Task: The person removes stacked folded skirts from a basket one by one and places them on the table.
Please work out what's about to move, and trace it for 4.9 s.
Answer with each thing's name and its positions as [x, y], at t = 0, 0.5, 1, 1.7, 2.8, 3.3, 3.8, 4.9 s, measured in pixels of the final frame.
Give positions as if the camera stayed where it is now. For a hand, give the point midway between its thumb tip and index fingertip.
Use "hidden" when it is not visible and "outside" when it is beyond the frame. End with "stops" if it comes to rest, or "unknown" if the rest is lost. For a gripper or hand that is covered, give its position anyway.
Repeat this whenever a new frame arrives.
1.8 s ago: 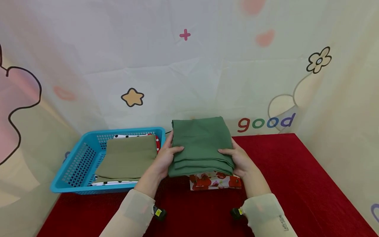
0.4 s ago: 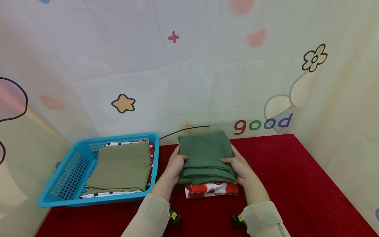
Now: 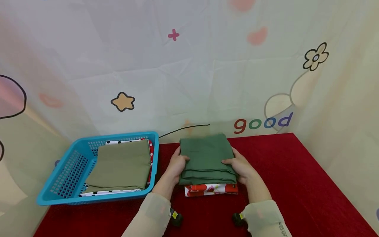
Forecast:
left hand: [188, 148] [189, 148] [197, 159] unknown
right hand: [224, 150] [226, 148] [223, 156] [223, 161] [222, 148] [220, 150] [209, 149] [176, 149]

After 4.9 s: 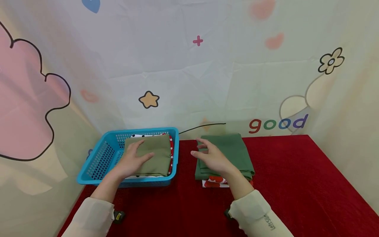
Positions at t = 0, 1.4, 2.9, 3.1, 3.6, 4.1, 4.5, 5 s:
olive green folded skirt: [147, 154] [147, 154] [145, 155] [144, 155] [143, 154] [141, 155] [139, 156] [137, 156]
left hand: [154, 144] [136, 145] [133, 150] [133, 151] [131, 151] [128, 155] [127, 154] [130, 157]
right hand: [195, 143] [172, 142] [163, 149] [161, 150] stops

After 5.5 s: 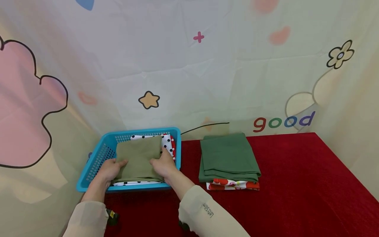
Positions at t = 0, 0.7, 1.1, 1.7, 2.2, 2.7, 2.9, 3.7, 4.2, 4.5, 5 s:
olive green folded skirt: [138, 159] [137, 158] [137, 158] [137, 157] [136, 157] [136, 152] [137, 151] [143, 145] [148, 144] [151, 143] [157, 142]
left hand: [131, 157] [131, 156] [130, 155] [127, 155] [126, 148] [125, 144] [124, 143] [129, 135] [133, 133] [136, 132] [142, 130]
right hand: [160, 150] [157, 152] [157, 151] [158, 150] [160, 148] [161, 144] [162, 143] [168, 135] [173, 133] [175, 133] [180, 132]

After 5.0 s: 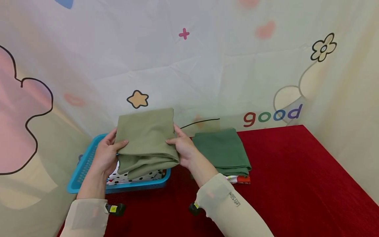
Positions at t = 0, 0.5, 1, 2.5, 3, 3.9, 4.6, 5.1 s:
olive green folded skirt: [147, 141] [154, 139] [164, 136] [192, 138] [207, 143] [218, 150] stops
left hand: [131, 130] [138, 129] [148, 127] [171, 129] [185, 134] [196, 140] [197, 142] [200, 146]
right hand: [171, 130] [177, 127] [186, 125] [211, 125] [225, 131] [234, 137] [233, 139] [236, 145]

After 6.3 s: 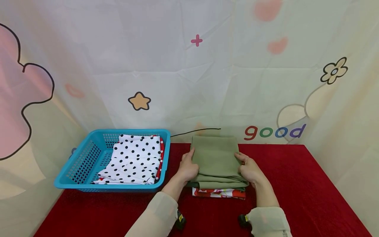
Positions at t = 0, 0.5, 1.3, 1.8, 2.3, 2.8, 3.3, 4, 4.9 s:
left hand: [196, 155] [196, 154] [200, 145] [185, 141] [168, 141] [158, 140] [143, 141] [126, 145] [120, 154]
right hand: [236, 159] [237, 158] [225, 144] [209, 145] [196, 141] [186, 140] [172, 138] [155, 144] [150, 151]

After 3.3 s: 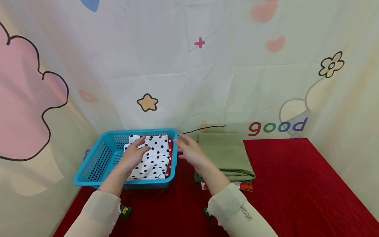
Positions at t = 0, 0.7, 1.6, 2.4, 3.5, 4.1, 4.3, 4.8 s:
left hand: [153, 140] [136, 145] [131, 154] [128, 157] [131, 152] [129, 152] stops
right hand: [180, 136] [164, 142] [159, 149] stops

